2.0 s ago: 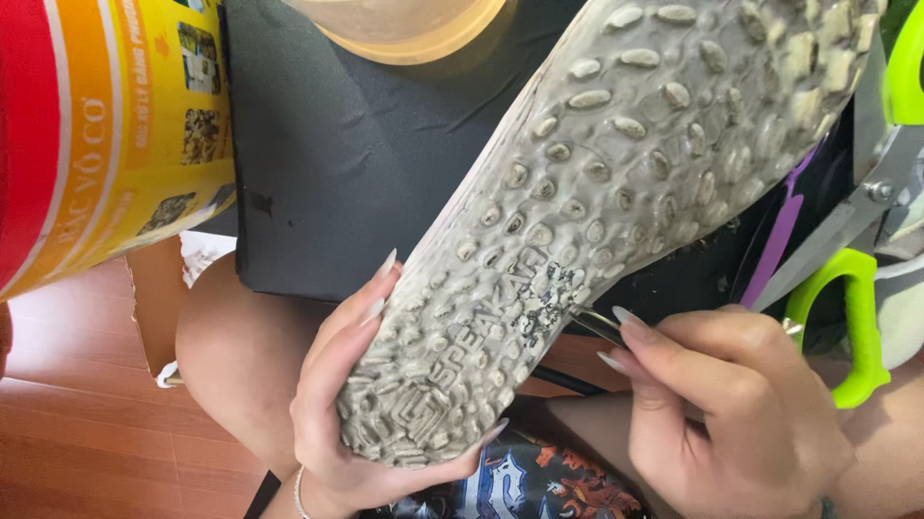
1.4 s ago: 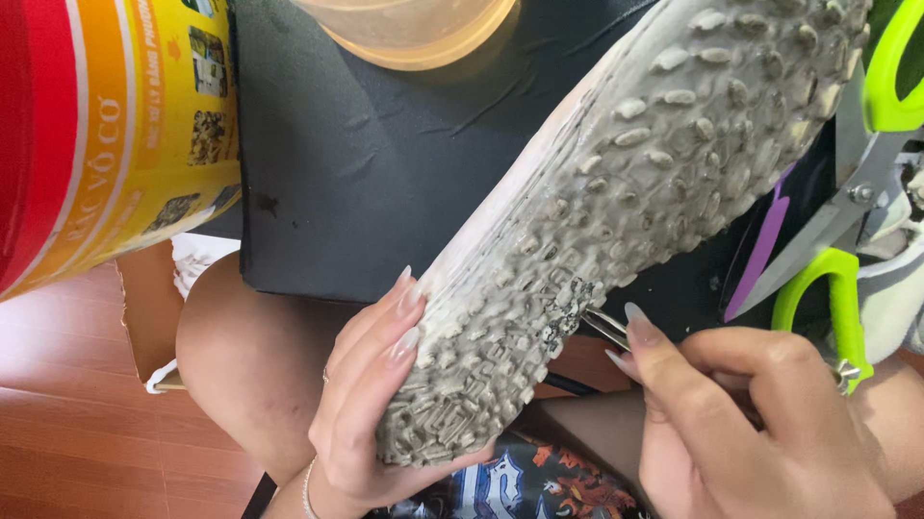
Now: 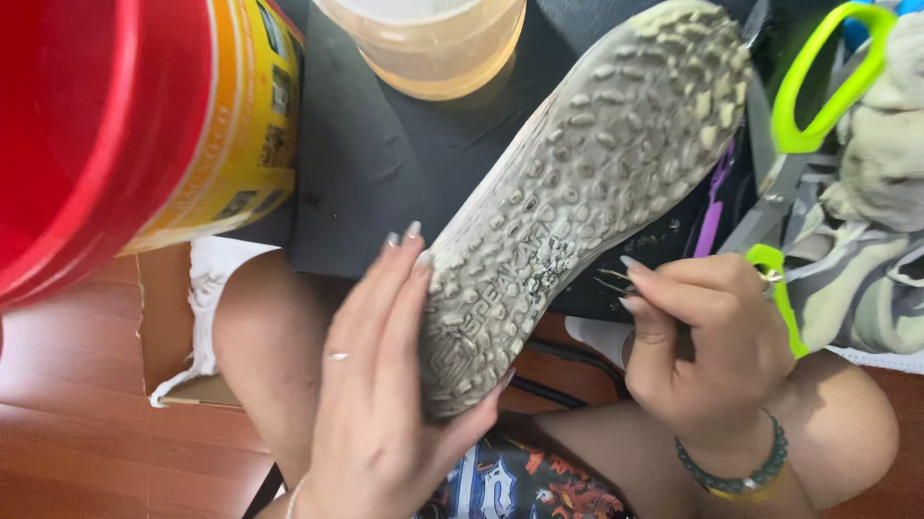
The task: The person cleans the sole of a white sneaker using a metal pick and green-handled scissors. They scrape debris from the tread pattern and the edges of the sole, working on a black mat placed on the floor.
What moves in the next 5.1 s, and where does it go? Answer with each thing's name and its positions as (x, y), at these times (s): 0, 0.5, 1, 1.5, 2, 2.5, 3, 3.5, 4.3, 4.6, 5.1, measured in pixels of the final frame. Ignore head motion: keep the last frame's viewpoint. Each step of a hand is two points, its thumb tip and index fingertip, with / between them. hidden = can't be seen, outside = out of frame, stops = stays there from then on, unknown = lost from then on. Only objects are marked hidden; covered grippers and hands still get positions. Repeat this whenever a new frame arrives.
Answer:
white sneaker with studded sole: (577, 202) (530, 247) (536, 238) (567, 215) (546, 209) (541, 214) (531, 213) (532, 211) (526, 205) (532, 195) (533, 198)
metal tweezer-like pick: (624, 281) (604, 327) (596, 287) (694, 345) (778, 255) (823, 241) (872, 154) hidden hidden hidden hidden
green-handled scissors: (775, 200) (775, 200) (775, 200) (775, 200) (775, 200) (775, 200) (775, 200) (775, 200) (763, 229) (868, 274) (724, 353)
left hand: (493, 380)/(416, 265) (469, 392)/(437, 253) (486, 395)/(420, 243) (499, 397)/(424, 229) (489, 374)/(414, 217) (480, 372)/(411, 216) (485, 372)/(397, 237) (488, 372)/(393, 239) (489, 367)/(397, 236) stops
right hand: (626, 274)/(645, 273) (612, 325)/(629, 314) (595, 298)/(599, 266) (667, 347)/(675, 342) (759, 274)/(785, 269) (728, 260)/(786, 252) (813, 185)/(824, 146) (765, 228)/(812, 210) (732, 227)/(791, 211) (841, 307)/(860, 271) (696, 355)/(710, 315)

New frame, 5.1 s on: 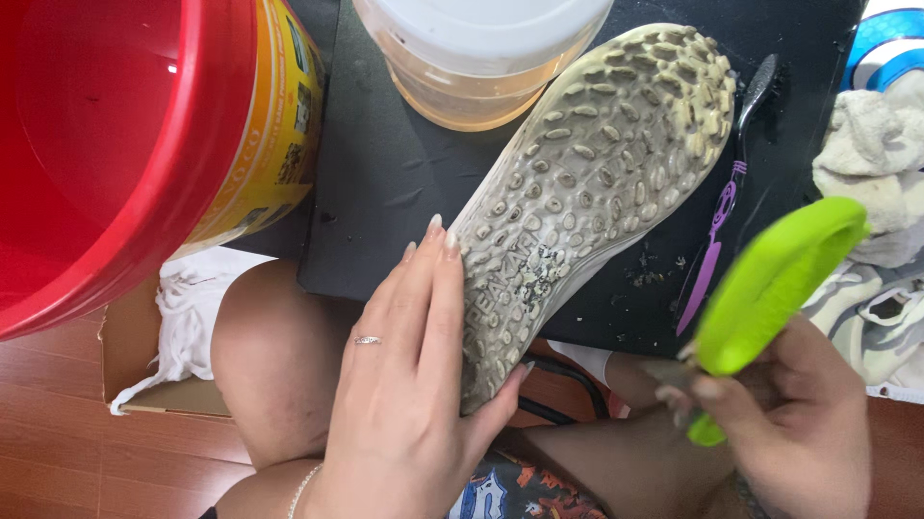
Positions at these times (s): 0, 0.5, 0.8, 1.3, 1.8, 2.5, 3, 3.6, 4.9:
green-handled scissors: (729, 368) (691, 314) (714, 274) (698, 233) (705, 242) (710, 244) (702, 256) (709, 244) (691, 237)
left hand: (509, 380)/(444, 247) (506, 378)/(461, 261) (508, 373)/(468, 246) (499, 376)/(471, 229) stops
right hand: (696, 369)/(710, 331) (650, 318)/(698, 275) (664, 290)/(713, 248) (651, 270)/(670, 216) (658, 279)/(699, 214) (653, 281)/(690, 232) (669, 288)/(694, 241) (643, 278)/(689, 224) (657, 294)/(662, 222)

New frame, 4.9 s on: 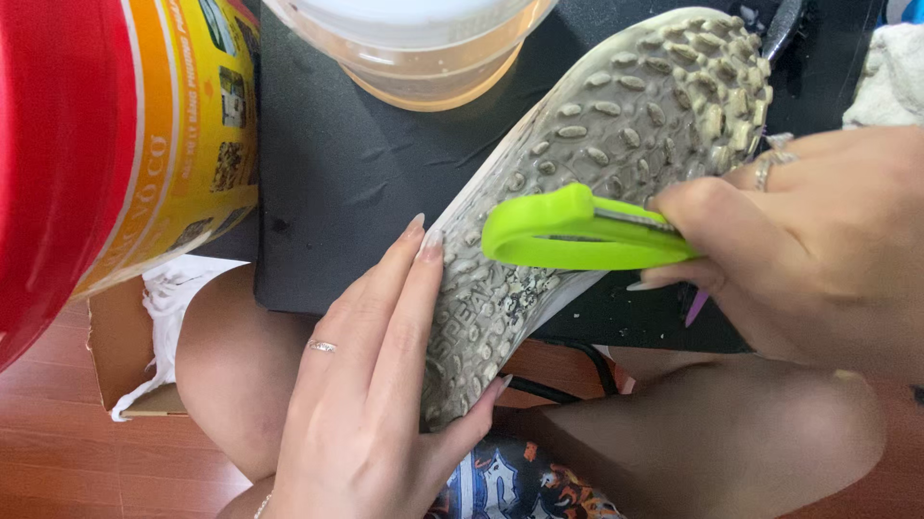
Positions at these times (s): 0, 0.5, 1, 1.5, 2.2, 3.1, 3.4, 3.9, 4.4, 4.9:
white sneaker with studded sole: (570, 213) (569, 214) (574, 213) (570, 218) (569, 217) (548, 218) (538, 230) stops
green-handled scissors: (693, 248) (688, 226) (704, 222) (698, 218) (710, 220) (701, 395) (707, 425) (719, 437) (737, 428) (726, 422)
left hand: (486, 390)/(429, 242) (489, 387)/(425, 243) (487, 395)/(429, 244) (487, 395)/(429, 246) (487, 394)/(425, 242) (487, 392)/(405, 264) (599, 425)/(628, 381) (579, 387)/(604, 327) (603, 450)/(619, 377) (538, 429)/(567, 333)
right hand: (659, 290)/(663, 209) (646, 272)/(647, 182) (661, 266)/(658, 180) (649, 267)/(664, 189) (668, 268)/(662, 188) (667, 382)/(705, 358) (675, 402)/(700, 377) (686, 417)/(710, 395) (721, 389)/(745, 371) (718, 389)/(734, 375)

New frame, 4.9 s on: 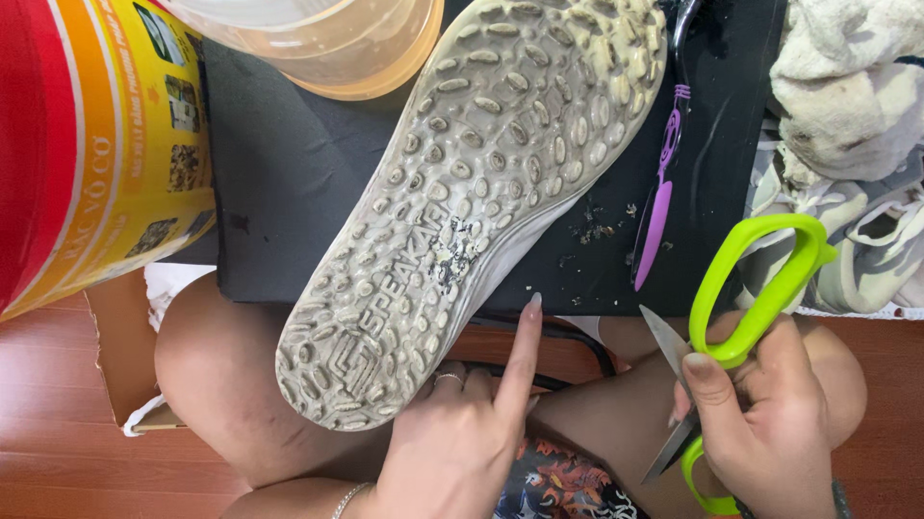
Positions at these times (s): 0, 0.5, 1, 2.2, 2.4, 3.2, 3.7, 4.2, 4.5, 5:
white sneaker with studded sole: (474, 199) (474, 199) (481, 194) (501, 183) (505, 184) (506, 181) (503, 182) (508, 181) stops
green-handled scissors: (703, 389) (698, 392) (634, 353) (595, 343) (600, 346) (593, 344) (590, 344) (592, 346) stops
left hand: (512, 410)/(526, 309) (523, 449)/(526, 357) (458, 399)/(312, 256) (447, 371)/(300, 218) (447, 372)/(301, 218) (446, 369)/(318, 218) (447, 370)/(326, 220) stops
right hand: (692, 356)/(709, 342) (687, 363)/(708, 345) (602, 338)/(637, 300) (556, 323)/(602, 296) (555, 321)/(603, 297) (547, 324)/(596, 295) (548, 321)/(589, 296) (548, 324)/(590, 300) (550, 325)/(596, 296) (545, 333)/(586, 308)

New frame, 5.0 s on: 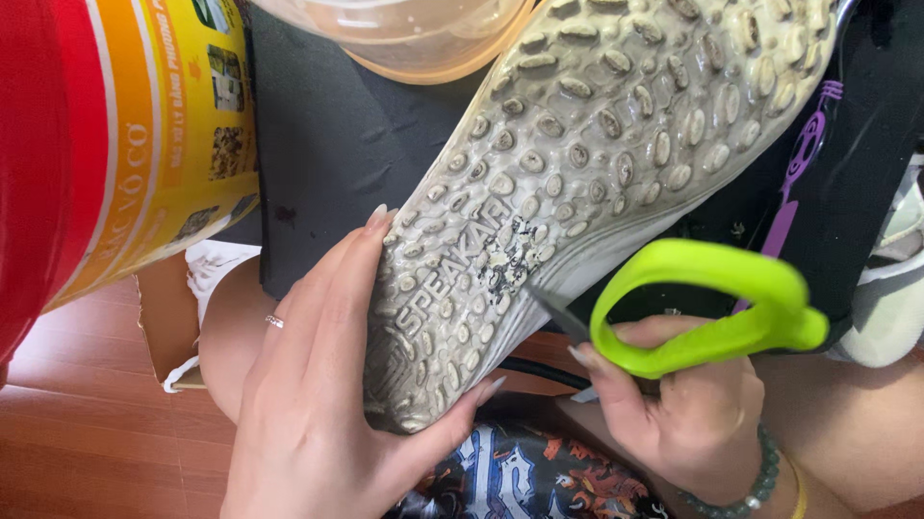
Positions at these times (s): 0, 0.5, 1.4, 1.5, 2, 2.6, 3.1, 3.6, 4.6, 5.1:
white sneaker with studded sole: (570, 187) (567, 190) (573, 201) (574, 206) (568, 205) (574, 194) stops
green-handled scissors: (635, 379) (634, 378) (673, 400) (671, 400) (663, 392) (648, 395) (650, 398) (654, 390) (655, 403) (648, 403)
left hand: (478, 392)/(362, 224) (480, 393)/(369, 226) (472, 409)/(375, 216) (470, 407)/(376, 215) (472, 412)/(373, 216) (476, 401)/(373, 215) (478, 396)/(381, 216) stops
right hand: (585, 351)/(636, 331) (584, 351)/(634, 328) (645, 371)/(668, 332) (644, 374)/(652, 368) (617, 360)/(632, 374) (607, 363)/(634, 382) (602, 371)/(630, 362) (614, 378)/(629, 320) (607, 374)/(636, 359) (600, 368)/(627, 362)

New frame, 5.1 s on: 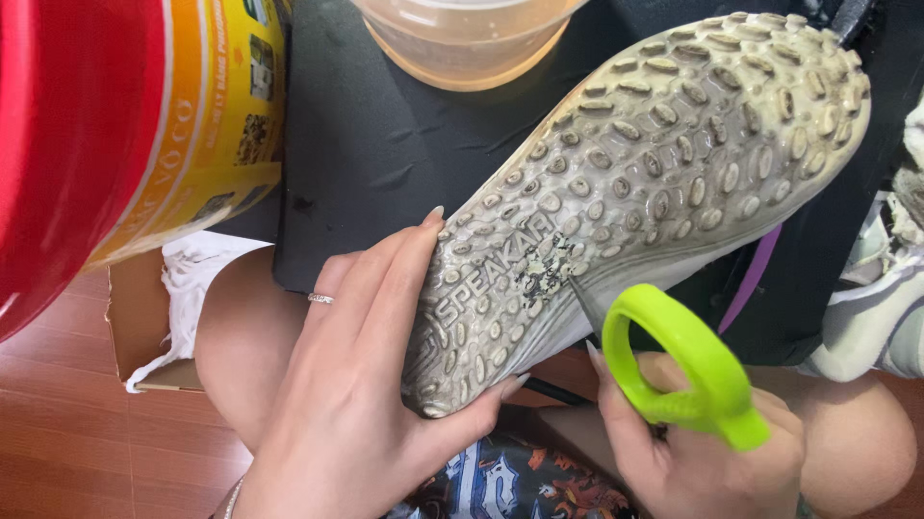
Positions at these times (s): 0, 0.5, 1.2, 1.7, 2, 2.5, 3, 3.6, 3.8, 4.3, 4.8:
white sneaker with studded sole: (614, 209) (613, 209) (619, 209) (624, 215) (624, 215) (630, 225) (627, 242) (624, 239) (630, 240) (641, 246) (632, 249)
green-handled scissors: (653, 407) (669, 409) (663, 411) (654, 432) (660, 430) (673, 435) (688, 446) (682, 443) (691, 422) (698, 404) (714, 372)
left hand: (501, 391)/(427, 215) (503, 389)/(426, 216) (505, 390)/(428, 214) (507, 394)/(430, 219) (502, 397)/(428, 221) (483, 401)/(424, 238) (479, 406)/(445, 260) (475, 401)/(445, 260) (477, 405)/(451, 259) (471, 425)/(459, 254) (468, 425)/(450, 251)
right hand: (607, 373)/(635, 368) (625, 361)/(653, 366) (607, 366)/(633, 361) (601, 396)/(634, 372) (641, 386)/(624, 351) (634, 423)/(630, 401) (644, 436)/(658, 390) (641, 445)/(672, 395) (646, 431)/(662, 404) (663, 421)/(659, 390) (714, 389)/(728, 347)

